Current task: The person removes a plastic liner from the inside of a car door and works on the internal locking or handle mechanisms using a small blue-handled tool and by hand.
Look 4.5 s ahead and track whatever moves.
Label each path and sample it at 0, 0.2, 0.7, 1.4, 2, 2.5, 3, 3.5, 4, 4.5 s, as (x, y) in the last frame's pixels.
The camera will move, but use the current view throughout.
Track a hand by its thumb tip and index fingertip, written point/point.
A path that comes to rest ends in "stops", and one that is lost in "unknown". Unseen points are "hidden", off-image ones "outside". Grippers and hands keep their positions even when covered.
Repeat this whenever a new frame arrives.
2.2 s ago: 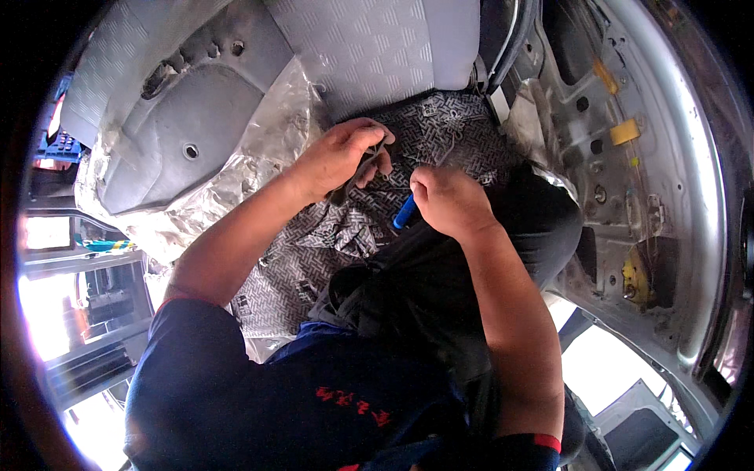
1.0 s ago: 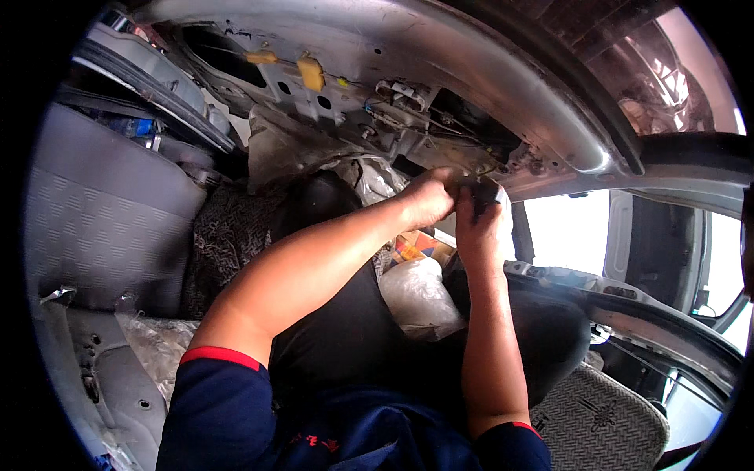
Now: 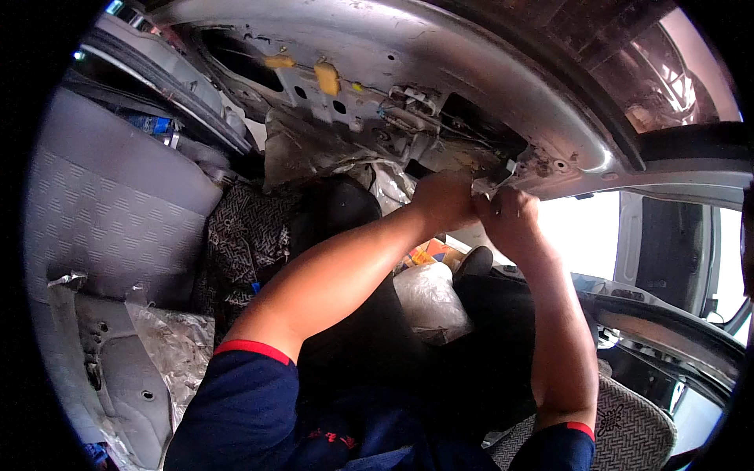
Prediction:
gray metal wrench tool: (490, 184) (497, 180) (471, 160) (473, 167) (473, 159) (452, 148) (470, 159) (475, 155) (469, 153) (463, 153)
left hand: (482, 202)/(464, 195) (504, 197)/(462, 193) (495, 166)/(473, 180) (481, 184)/(458, 186) (482, 177)/(454, 173) (463, 173)/(444, 168) (472, 190)/(448, 182) (496, 172)/(464, 165) (493, 167)/(469, 174) (487, 165)/(470, 179)
right hand: (483, 196)/(498, 210) (492, 237)/(507, 249) (480, 265)/(494, 263) (486, 261)/(499, 263) (535, 231)/(532, 235) (522, 191)/(521, 200) (536, 185)/(535, 193) (531, 211)/(527, 217) (517, 207)/(520, 221) (508, 237)/(514, 243)

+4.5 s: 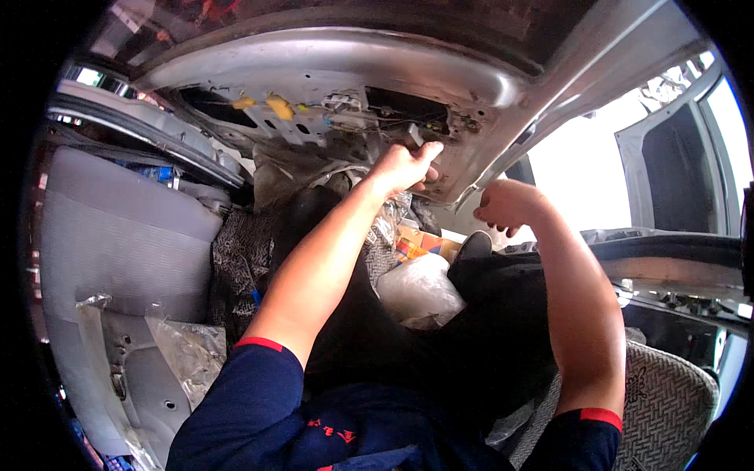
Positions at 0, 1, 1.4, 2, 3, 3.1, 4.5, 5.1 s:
gray metal wrench tool: (416, 139) (441, 144) (436, 138) (423, 136) (451, 143) (451, 144) (445, 141) (417, 135)
left hand: (439, 144)/(432, 163) (456, 159)/(422, 169) (452, 147)/(429, 159) (445, 135)/(424, 162) (451, 164)/(425, 161) (450, 164)/(424, 162) (457, 153)/(426, 164) (435, 133)/(433, 153)
right hand: (481, 209)/(491, 215) (502, 154)/(497, 160) (504, 155)/(501, 162) (505, 155)/(503, 165) (500, 158)/(497, 161) (499, 158)/(496, 162) (494, 159)/(496, 170) (494, 158)/(489, 167)

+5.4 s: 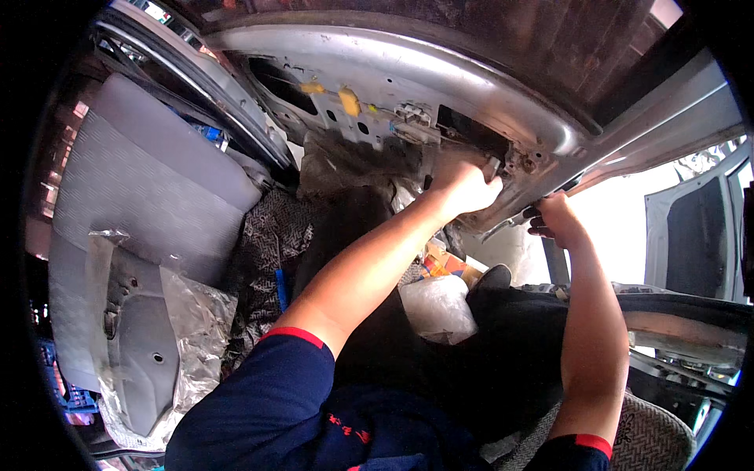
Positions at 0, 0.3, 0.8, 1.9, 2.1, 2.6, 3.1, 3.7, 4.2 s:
gray metal wrench tool: (490, 170) (470, 159) (493, 177) (473, 164) (479, 165) (491, 175) (481, 174) (480, 162) (486, 171)
left hand: (503, 178)/(475, 185) (492, 174)/(481, 183) (492, 201)/(471, 196) (491, 179)/(474, 184) (495, 180)/(481, 184) (491, 198)/(478, 187) (486, 194)/(466, 183) (493, 170)/(466, 187) (495, 183)/(468, 186)
right hand: (535, 197)/(528, 205) (536, 198)/(530, 208) (543, 198)/(540, 202) (546, 194)/(540, 201) (548, 197)/(541, 202) (538, 199)/(535, 210) (534, 212)/(528, 216) (548, 214)/(543, 224) (544, 214)/(539, 222)

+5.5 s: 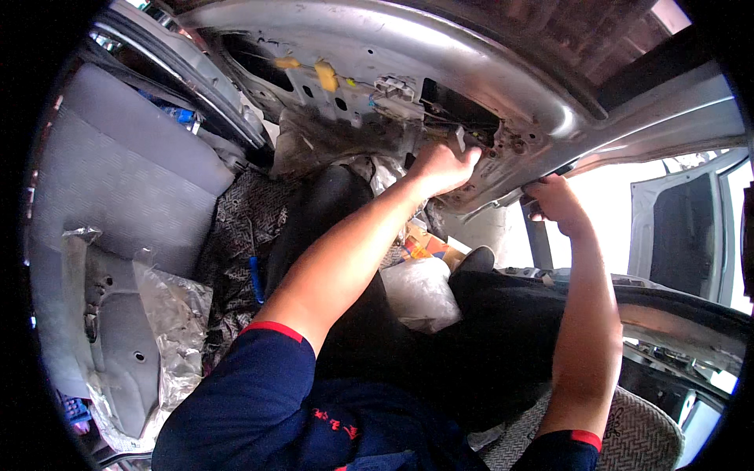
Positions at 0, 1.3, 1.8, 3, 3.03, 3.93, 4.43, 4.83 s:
gray metal wrench tool: (461, 140) (482, 156) (479, 150) (477, 154) (477, 154) (475, 154) (459, 151) (411, 130)
left hand: (481, 153)/(460, 162) (484, 168)/(457, 170) (485, 171)/(467, 164) (481, 171)/(462, 165) (481, 172)/(463, 165) (483, 174)/(465, 163) (474, 168)/(448, 166) (446, 157)/(438, 155)

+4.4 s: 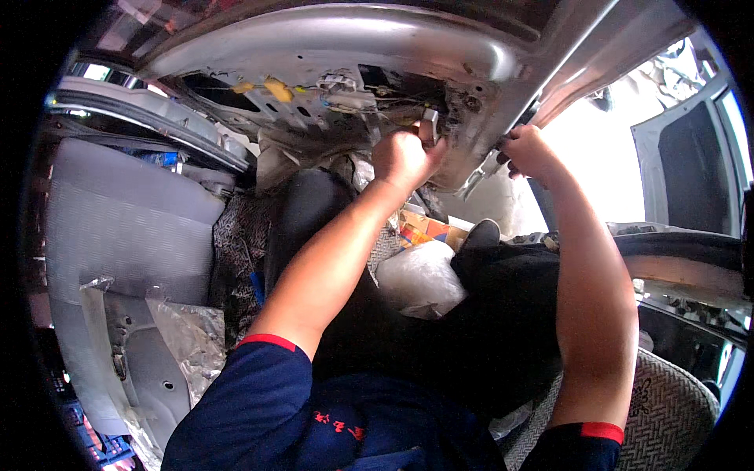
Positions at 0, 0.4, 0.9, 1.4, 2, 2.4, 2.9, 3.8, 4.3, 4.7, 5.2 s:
gray metal wrench tool: (428, 127) (365, 118) (225, 223) hidden hidden hidden hidden hidden hidden hidden hidden
left hand: (447, 141)/(421, 145) (407, 136)/(401, 137) (247, 214)/(242, 210) (247, 323)/(234, 309) (365, 100)/(338, 107) (368, 92)/(337, 95) (368, 92)/(337, 101) (343, 91)/(322, 100) (346, 90)/(320, 90) (346, 91)/(325, 97) (360, 94)/(335, 99)
right hand: (502, 143)/(502, 153) (503, 145)/(500, 152) (517, 133)/(515, 142) (520, 140)/(515, 145) (515, 138)/(513, 145) (511, 138)/(507, 149) (510, 138)/(506, 142) (516, 134)/(510, 143) (514, 140)/(511, 149) stops

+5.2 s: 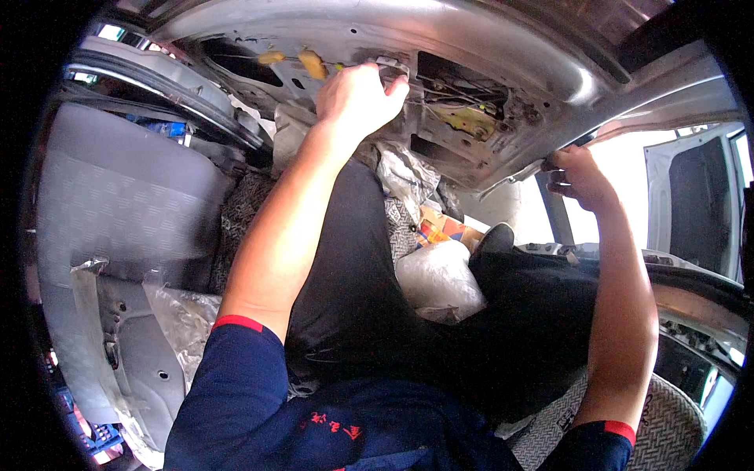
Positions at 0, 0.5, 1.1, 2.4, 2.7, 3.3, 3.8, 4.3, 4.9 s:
gray metal wrench tool: hidden hidden hidden (256, 297) (289, 220) (454, 134) (446, 137) (467, 130) (473, 121)
left hand: (402, 82)/(371, 83) (409, 94)/(382, 100) (490, 139)/(492, 160) (248, 314)/(247, 298) (284, 229)/(305, 209) (467, 153)/(462, 147) (465, 154)/(456, 136) (484, 148)/(463, 137) (492, 134)/(451, 140)
right hand: (548, 151)/(546, 161) (541, 158)/(542, 162) (542, 154)/(541, 164) (544, 157)/(541, 166) (539, 156)/(535, 165) (537, 165)/(536, 165) (530, 157)/(524, 161) (543, 161)/(536, 165) (533, 157)/(533, 167)

